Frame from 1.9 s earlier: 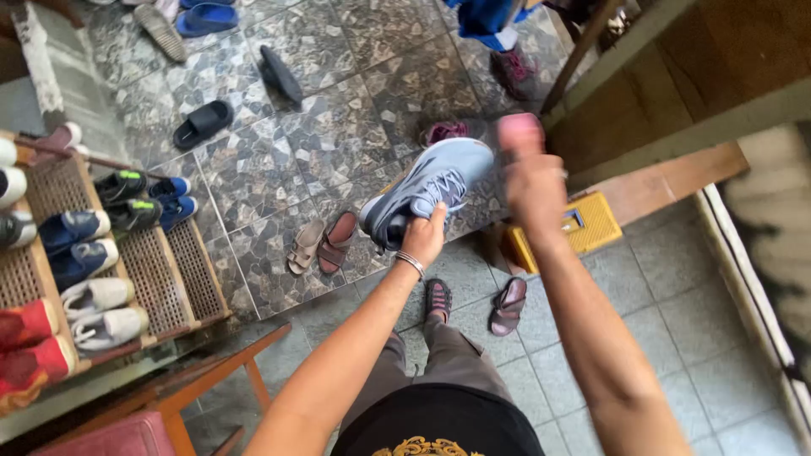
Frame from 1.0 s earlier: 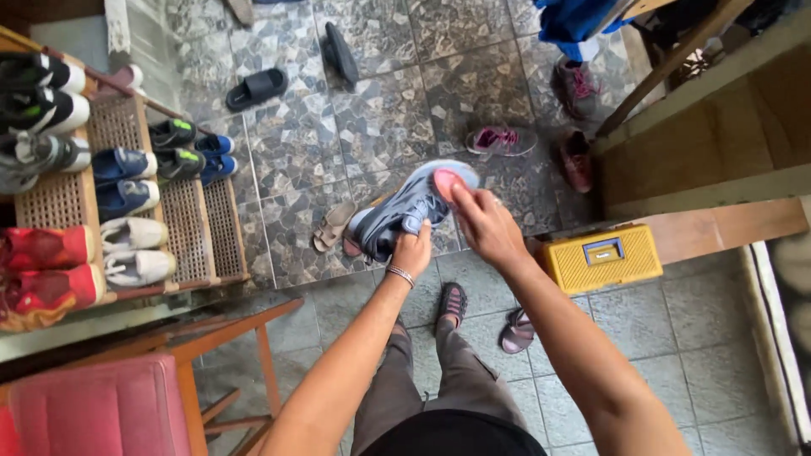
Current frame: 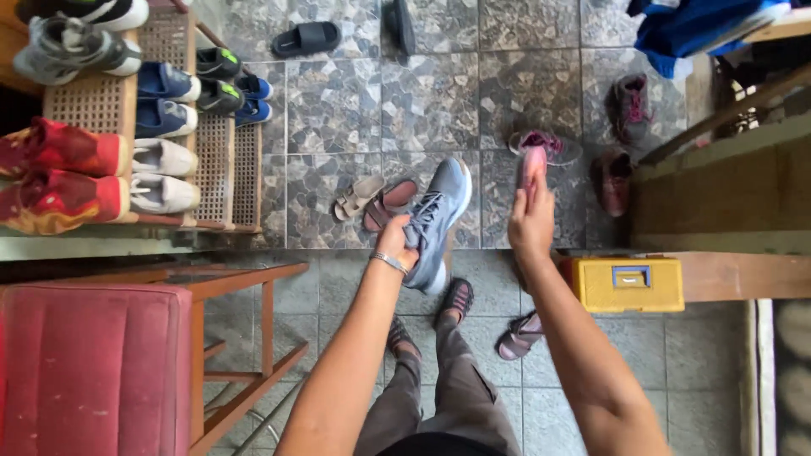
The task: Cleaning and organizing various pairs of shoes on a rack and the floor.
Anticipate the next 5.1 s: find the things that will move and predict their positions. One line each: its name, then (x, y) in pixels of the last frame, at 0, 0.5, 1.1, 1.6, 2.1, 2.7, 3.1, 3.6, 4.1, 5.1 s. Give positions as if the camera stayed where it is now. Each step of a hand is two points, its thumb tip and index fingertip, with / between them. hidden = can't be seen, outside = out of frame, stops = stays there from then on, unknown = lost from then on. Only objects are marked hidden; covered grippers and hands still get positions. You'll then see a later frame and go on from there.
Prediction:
grey lace-up sneaker: (437, 222) (439, 230) (432, 228) (422, 217) (414, 187) (411, 178) (405, 192) (412, 191) (421, 210) (408, 94)
pink shoe brush: (533, 170) (488, 181) (450, 217) (463, 165) (514, 125) (517, 110) (514, 122) (442, 186) (462, 156) outside
left hand: (412, 213)/(430, 211) (413, 222)/(423, 221) (405, 230)/(417, 227) (432, 221)/(427, 217) (437, 213)/(435, 209) (431, 216)/(434, 210) (425, 222)/(424, 213) (404, 203)/(407, 203) (401, 216)/(404, 207) (375, 93)/(378, 90)
right hand: (521, 193)/(538, 169) (492, 207)/(487, 189) (475, 241)/(455, 219) (480, 199)/(466, 174) (510, 155)/(517, 127) (490, 162)/(480, 135) (513, 144)/(525, 118) (456, 210)/(454, 183) (482, 175)/(483, 146) (446, 0)/outside

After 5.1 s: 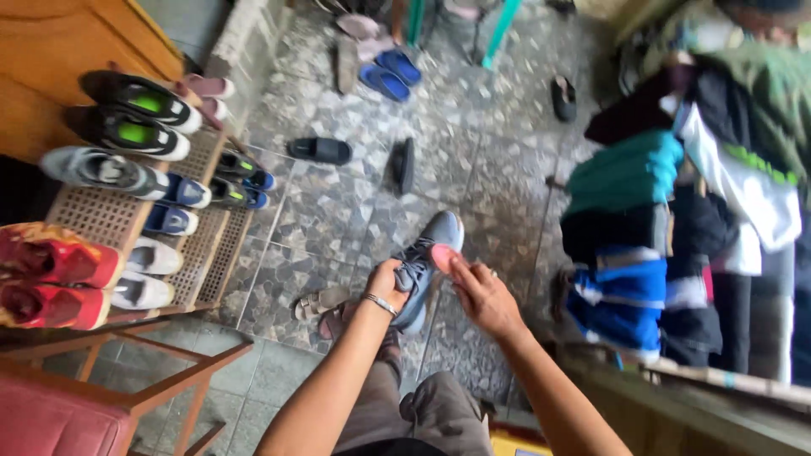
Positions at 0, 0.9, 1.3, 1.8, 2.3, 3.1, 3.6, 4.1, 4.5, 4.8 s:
grey lace-up sneaker: (424, 266) (260, 209) (99, 259) outside outside outside outside outside outside outside
grey lace-up sneaker: (104, 172) (104, 172) (104, 172) (104, 172) outside outside outside outside outside outside
pink shoe brush: (445, 260) (265, 212) (73, 251) (127, 216) (21, 252) outside outside (19, 169) (51, 182) (22, 195)
left hand: (399, 256)/(402, 256) (242, 231)/(244, 225) (99, 288)/(100, 276) (12, 320)/(17, 314) (15, 306)/(21, 301) outside outside outside outside outside
right hand: (463, 275)/(462, 256) (282, 232)/(272, 212) (100, 247)/(70, 228) (139, 233)/(146, 220) (31, 247)/(13, 242) outside outside (4, 169)/(22, 173) (44, 189)/(45, 188) (25, 217)/(21, 204)

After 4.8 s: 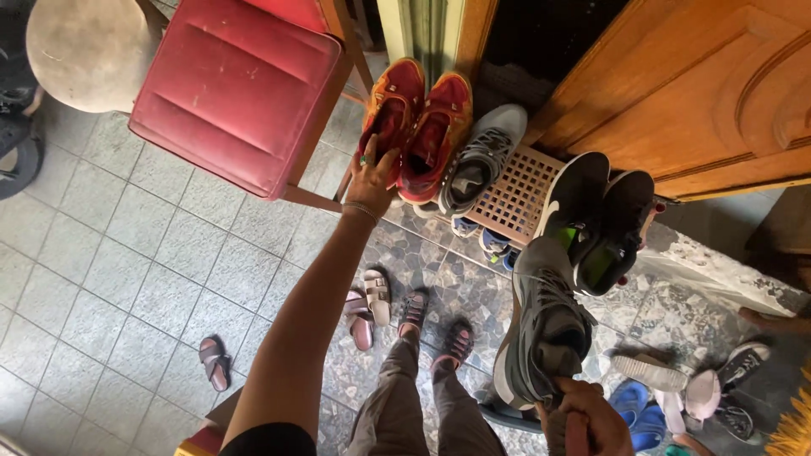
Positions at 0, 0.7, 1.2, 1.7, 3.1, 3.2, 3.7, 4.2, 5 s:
grey lace-up sneaker: (545, 329) (533, 322) (535, 334) (550, 342) (534, 319) (530, 319) (497, 354) (432, 377) (384, 419)
pink shoe brush: (570, 433) (554, 432) (553, 444) outside outside outside outside outside outside
left hand: (401, 190)/(396, 148) (424, 198)/(423, 175) (433, 190)/(432, 174) (470, 211)/(471, 192) (517, 422)/(530, 393) (526, 440)/(540, 414) (484, 413)/(497, 398) (404, 435)/(422, 420) outside/(388, 447)
right hand: (543, 412)/(561, 406) (547, 411)/(547, 405) (546, 421)/(543, 400) (556, 435)/(564, 419) outside/(529, 455) outside outside outside outside

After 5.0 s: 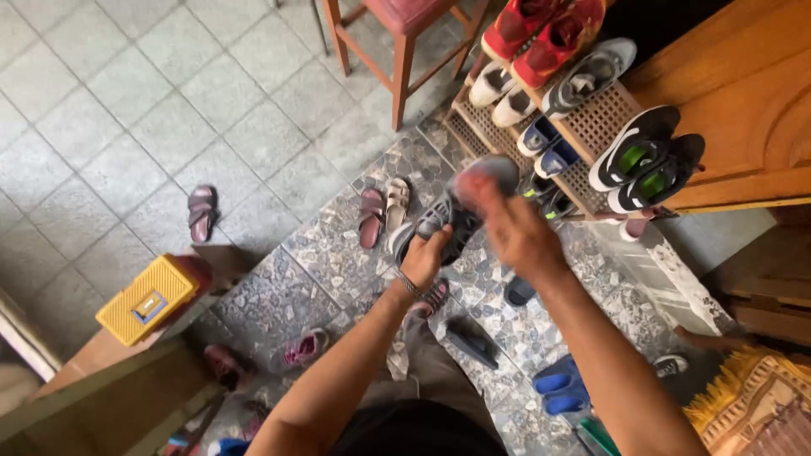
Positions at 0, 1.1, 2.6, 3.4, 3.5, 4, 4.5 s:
grey lace-up sneaker: (450, 213) (405, 188) (403, 184) (429, 172) (431, 173) (445, 193) (455, 194)
pink shoe brush: (478, 193) (394, 176) (437, 219) (455, 186) (528, 143) (521, 129) (478, 153)
left hand: (444, 227)/(455, 224) (417, 222)/(412, 212) (381, 185)/(394, 174) (391, 168)/(407, 156) (391, 179)/(411, 167) (413, 190)/(434, 184) (427, 196)/(437, 200)
right hand: (487, 221)/(490, 177) (432, 187)/(410, 154) (442, 242)/(448, 212) (476, 210)/(484, 179) (506, 172)/(520, 146) (512, 168)/(514, 132) (500, 171)/(490, 130)

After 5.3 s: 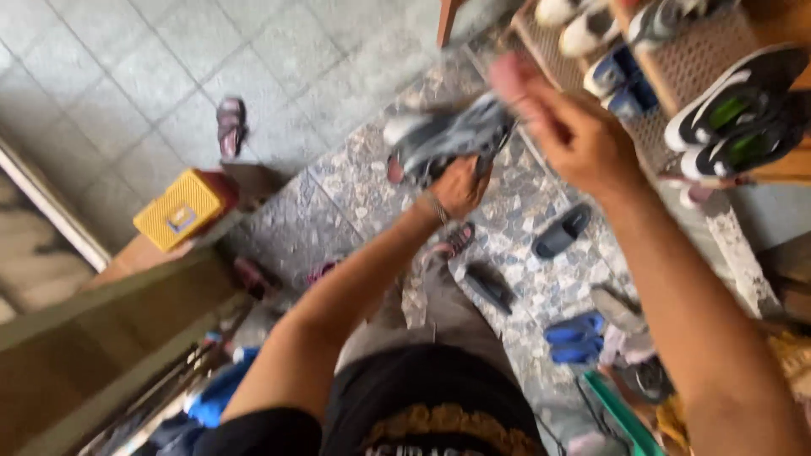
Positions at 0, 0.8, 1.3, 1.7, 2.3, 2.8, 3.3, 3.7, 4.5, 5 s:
grey lace-up sneaker: (678, 15) (678, 15) (678, 15) (678, 15) (678, 15) (748, 21) (743, 31) (756, 253) stops
grey lace-up sneaker: (452, 137) (470, 137) (664, 155) (711, 109) (738, 84) (743, 77) (741, 85) (779, 299) stops
pink shoe brush: (520, 86) (509, 115) (663, 256) (689, 270) (751, 156) (722, 111) (722, 117) (731, 122) (510, 25) outside
left hand: (483, 175)/(487, 169) (490, 185)/(490, 169) (661, 151)/(660, 155) (727, 97)/(702, 107) (758, 101)/(726, 115) (692, 50)/(716, 2) (672, 66)/(713, 5) (667, 57)/(691, 13) (408, 107)/(399, 89) (334, 55)/(325, 42)
right hand: (547, 106)/(547, 75) (552, 140)/(556, 79) (675, 269)/(690, 265) (686, 276)/(694, 272) (748, 127)/outside (732, 107)/(772, 110) (731, 111)/(774, 116) (738, 103)/(779, 117) (498, 30)/(509, 20) outside

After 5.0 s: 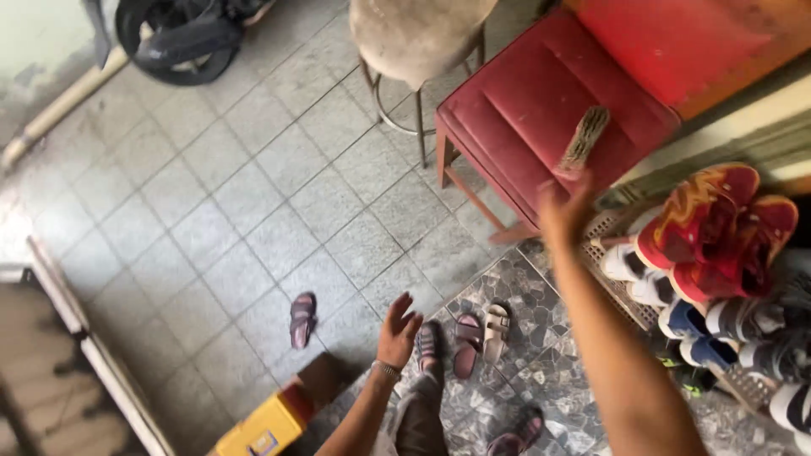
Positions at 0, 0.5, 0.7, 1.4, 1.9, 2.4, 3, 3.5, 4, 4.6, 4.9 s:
pink shoe brush: (583, 142) (596, 111) (596, 111) hidden hidden hidden hidden hidden hidden hidden hidden
left hand: (417, 317)/(406, 296) (543, 379)/(564, 328) outside/(584, 439) outside outside outside outside outside outside outside outside
right hand: (547, 187)/(588, 171) (548, 348)/(547, 330) (567, 433)/(543, 389) outside outside outside outside outside outside outside outside

